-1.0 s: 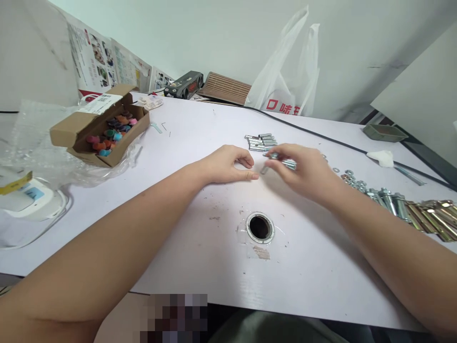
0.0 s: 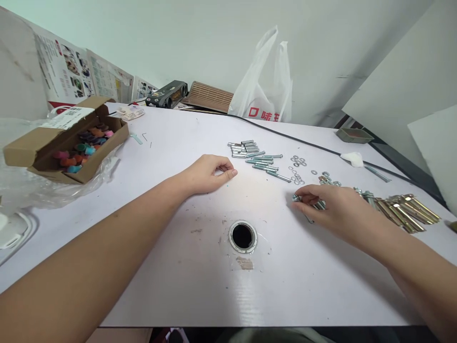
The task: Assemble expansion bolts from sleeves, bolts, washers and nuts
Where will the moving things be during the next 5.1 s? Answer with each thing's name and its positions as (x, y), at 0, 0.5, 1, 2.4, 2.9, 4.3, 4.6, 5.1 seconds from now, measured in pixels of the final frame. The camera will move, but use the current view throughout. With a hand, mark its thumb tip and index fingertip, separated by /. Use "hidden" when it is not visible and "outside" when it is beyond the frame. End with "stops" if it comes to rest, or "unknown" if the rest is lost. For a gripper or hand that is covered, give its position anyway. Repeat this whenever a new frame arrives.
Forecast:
silver threaded bolt: (279, 176) (279, 176) (275, 178) (232, 164) stops
right hand: (294, 203)/(295, 201) (294, 196)/(299, 197) (274, 183)/(286, 187) (322, 166)/(331, 170) (306, 163)/(305, 164) unknown

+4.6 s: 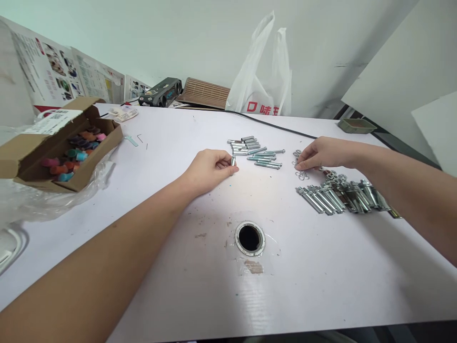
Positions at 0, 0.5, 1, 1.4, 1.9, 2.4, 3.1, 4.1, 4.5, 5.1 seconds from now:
silver metal sleeve: hidden hidden hidden hidden hidden (236, 148) (232, 149) (224, 152) (229, 154) (227, 159)
left hand: (241, 170)/(233, 173) (240, 170)/(232, 173) (238, 169)/(230, 171) (231, 163)/(224, 165) (231, 164)/(224, 166) (232, 164)/(224, 165) (232, 165)/(227, 167) (230, 165)/(224, 168) (232, 166)/(226, 167) (230, 168)/(224, 173)

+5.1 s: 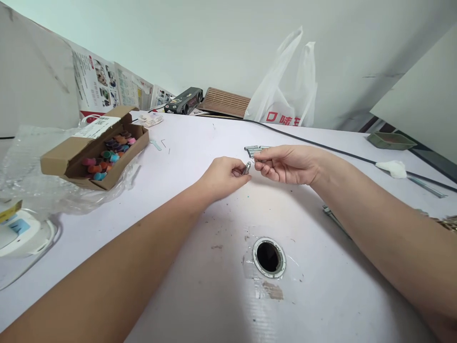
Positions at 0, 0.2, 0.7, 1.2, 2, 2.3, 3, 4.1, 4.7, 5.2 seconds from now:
small steel washer: hidden (251, 161) (250, 161) (248, 167) (248, 167) (253, 164) hidden (249, 171) stops
left hand: (249, 178)/(242, 182) (249, 179)/(242, 183) (249, 179)/(241, 183) (251, 179)/(243, 183) (252, 182)/(246, 180) (256, 173)/(255, 171) (252, 167)/(255, 173) (256, 181)/(244, 186) stops
right hand: (254, 158)/(255, 157) (252, 161)/(253, 159) (245, 159)/(252, 161) (244, 177)/(249, 171) (243, 168)/(255, 167) (245, 164)/(257, 165) (248, 164)/(256, 165) (249, 167)/(254, 169) (243, 170)/(259, 174) (246, 171)/(252, 172)

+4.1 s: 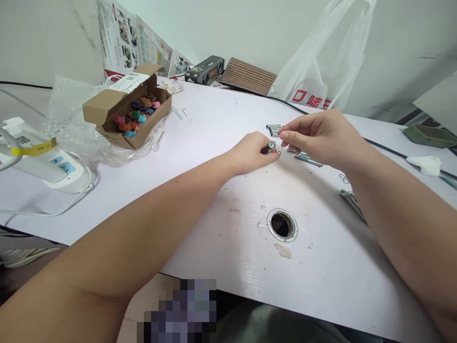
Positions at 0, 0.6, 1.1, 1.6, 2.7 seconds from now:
small steel hex nut: hidden (280, 135) (275, 141) (266, 148) (269, 146)
right hand: (274, 140)/(278, 144) (271, 140)/(285, 147) (271, 143)/(277, 145) (257, 148)/(264, 147) (260, 142)/(264, 150)

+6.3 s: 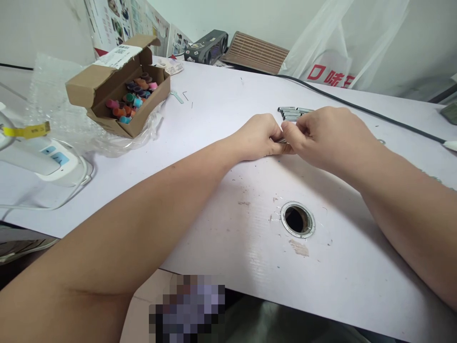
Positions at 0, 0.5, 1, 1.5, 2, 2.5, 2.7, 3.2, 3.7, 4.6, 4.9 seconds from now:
silver threaded bolt: (281, 140) (287, 133) (295, 131) (333, 111) (381, 193) (373, 195) stops
silver metal sleeve: hidden (284, 134) (293, 132) (320, 117) (382, 198) (375, 199) stops
small steel hex nut: (292, 130) (295, 128) hidden hidden hidden (364, 181) stops
silver threaded bolt: hidden hidden hidden (329, 140) (329, 140) (329, 140) (329, 140) (322, 136) (294, 132) (281, 128) (293, 137)
silver threaded bolt: hidden hidden hidden (334, 144) (334, 144) (334, 144) (334, 144) (327, 140) (335, 148) (359, 172) (359, 172)
left hand: (292, 148)/(264, 146) (300, 146)/(273, 148) (302, 140)/(279, 142) (317, 143)/(283, 146) (299, 135)/(276, 152) (296, 136)/(271, 153) (296, 138)/(271, 153) (299, 142)/(268, 151) (321, 109)/(298, 121) (286, 142)/(277, 143) (297, 152)/(286, 153)
right hand: (286, 130)/(308, 146) (296, 137)/(287, 137) (291, 126)/(322, 139) (349, 104)/(352, 115) (389, 198)/(408, 201) (369, 173)/(381, 184) (338, 153)/(335, 150) (335, 149)/(345, 152) (300, 136)/(315, 151) (365, 141)/(364, 144) (378, 139)/(384, 140)

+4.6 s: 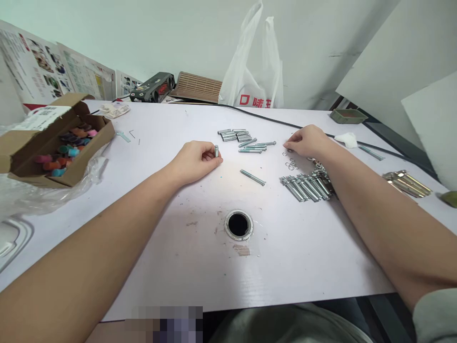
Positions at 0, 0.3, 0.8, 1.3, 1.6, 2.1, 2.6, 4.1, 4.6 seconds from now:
silver threaded bolt: (216, 152) (225, 159) (241, 182) (239, 166) (237, 159) (224, 153) (215, 146) (218, 149) (214, 152)
left hand: (222, 163)/(217, 165) (231, 170)/(225, 171) (242, 184)/(238, 185) (245, 176)/(236, 176) (243, 174)/(234, 174) (229, 159)/(224, 164) (221, 153)/(219, 157) (221, 156)/(213, 163) (222, 157)/(211, 163)
right hand: (286, 148)/(287, 150) (290, 147)/(294, 146) (289, 162)/(292, 161) unknown

